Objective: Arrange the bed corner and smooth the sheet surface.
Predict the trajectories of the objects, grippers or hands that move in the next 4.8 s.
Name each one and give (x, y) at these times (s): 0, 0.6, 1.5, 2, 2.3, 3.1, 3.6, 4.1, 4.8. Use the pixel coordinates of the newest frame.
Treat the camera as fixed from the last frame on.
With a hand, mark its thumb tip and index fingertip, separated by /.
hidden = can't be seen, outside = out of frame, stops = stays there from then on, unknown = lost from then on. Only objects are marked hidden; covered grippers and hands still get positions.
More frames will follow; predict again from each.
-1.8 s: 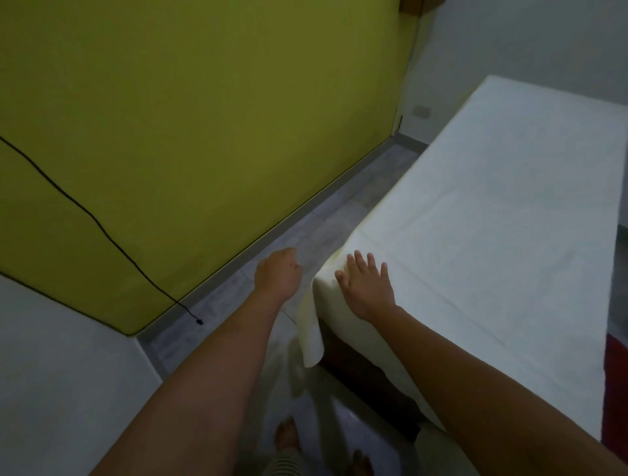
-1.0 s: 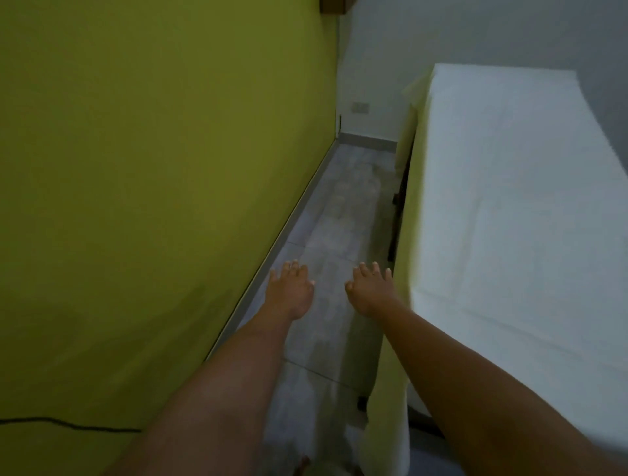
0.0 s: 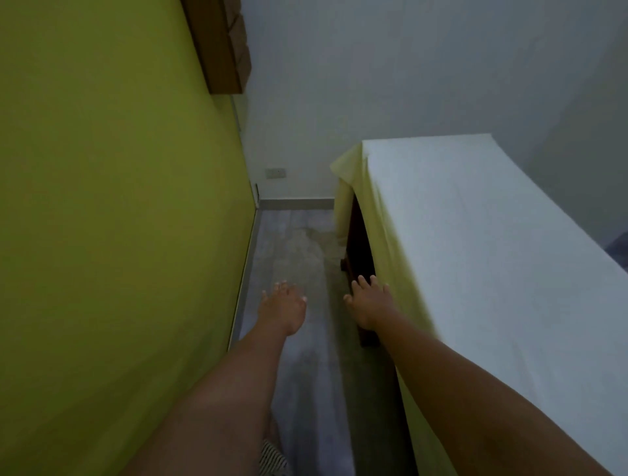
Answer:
white cloth sheet: (496, 290) (496, 290) (496, 290) (496, 290) (496, 290) (488, 339) (489, 323) (494, 322) (492, 315)
left hand: (302, 296)/(292, 284) (288, 179)/(286, 175) (344, 106)/(348, 105) (413, 107)/(422, 108) (440, 115)/(454, 117) (419, 152)/(437, 162) (376, 151)/(380, 164) (361, 156)/(366, 168) (368, 147)/(367, 159)
right hand: (347, 294)/(355, 278) (329, 181)/(341, 177) (377, 123)/(390, 126) (414, 136)/(431, 141) (413, 133)/(425, 147) (376, 146)/(376, 159) (357, 149)/(351, 155) (354, 157)/(353, 163) (362, 151)/(357, 150)

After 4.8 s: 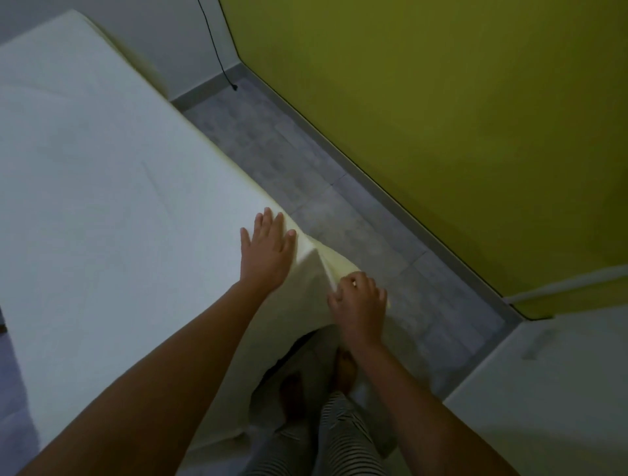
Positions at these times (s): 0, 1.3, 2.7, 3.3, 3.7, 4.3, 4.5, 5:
white cloth sheet: (128, 231) (113, 238) (82, 260) (56, 285) (57, 295) (83, 278) (76, 280) (85, 278)
left hand: (289, 229)/(278, 210) (283, 251)/(275, 228) outside outside outside (113, 466)/(113, 466) outside outside/(134, 474)
right hand: (331, 296)/(342, 294) (315, 308)/(319, 316) (123, 409)/(116, 382) (81, 444)/(88, 408) (84, 440)/(96, 405) (91, 434)/(89, 406) (99, 425)/(96, 401) (104, 422)/(103, 399)

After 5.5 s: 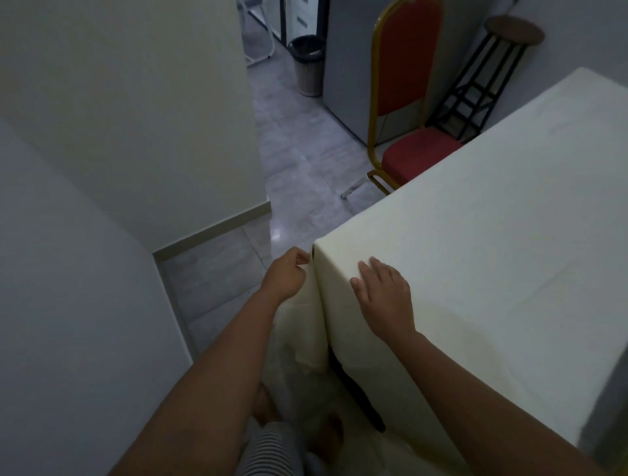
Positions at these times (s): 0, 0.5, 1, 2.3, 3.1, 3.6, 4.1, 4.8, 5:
white cloth sheet: (496, 250) (496, 227) (481, 207) (502, 187) (540, 188) (546, 192) (535, 180) (547, 162) (557, 152)
left hand: (297, 271)/(306, 258) (314, 219)/(317, 226) (365, 196)/(372, 198) (428, 220)/(452, 218) (480, 200)/(503, 218) (501, 191)/(523, 210) (509, 157)/(522, 169) (539, 105)/(551, 112) (537, 96)/(546, 107)
right hand: (357, 279)/(363, 267) (370, 224)/(379, 220) (379, 246)/(394, 246) (396, 251)/(417, 279) (467, 244)/(484, 274) (482, 249)/(494, 278) (498, 166)/(516, 195) (553, 133)/(571, 149) (558, 123)/(577, 136)

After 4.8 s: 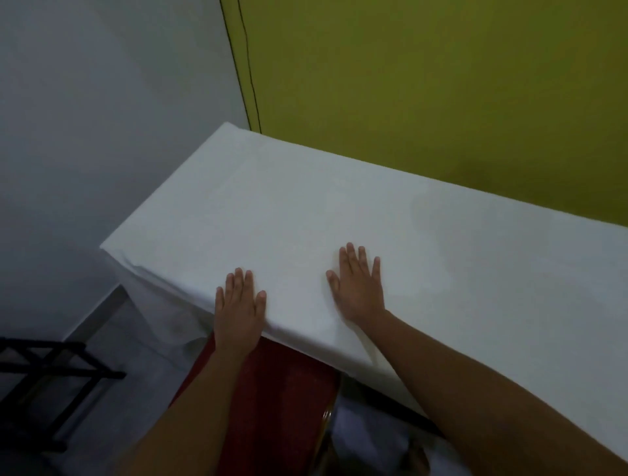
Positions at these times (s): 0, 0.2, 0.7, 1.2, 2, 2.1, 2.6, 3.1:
white cloth sheet: (392, 270) (362, 261) (316, 249) (340, 243) (419, 276) (424, 279) (464, 299) (445, 301)
left hand: (261, 293)/(245, 273) (233, 298)/(226, 281) (204, 246)/(192, 229) (184, 241)/(166, 229) (361, 275)/(350, 252) (397, 289)/(386, 265) (561, 389)/(539, 345) (513, 389)/(491, 356)
right hand: (333, 269)/(346, 247) (287, 265)/(299, 242) (247, 263)/(259, 240) (230, 283)/(228, 266) (505, 305)/(521, 288) (539, 325)/(557, 310) outside outside

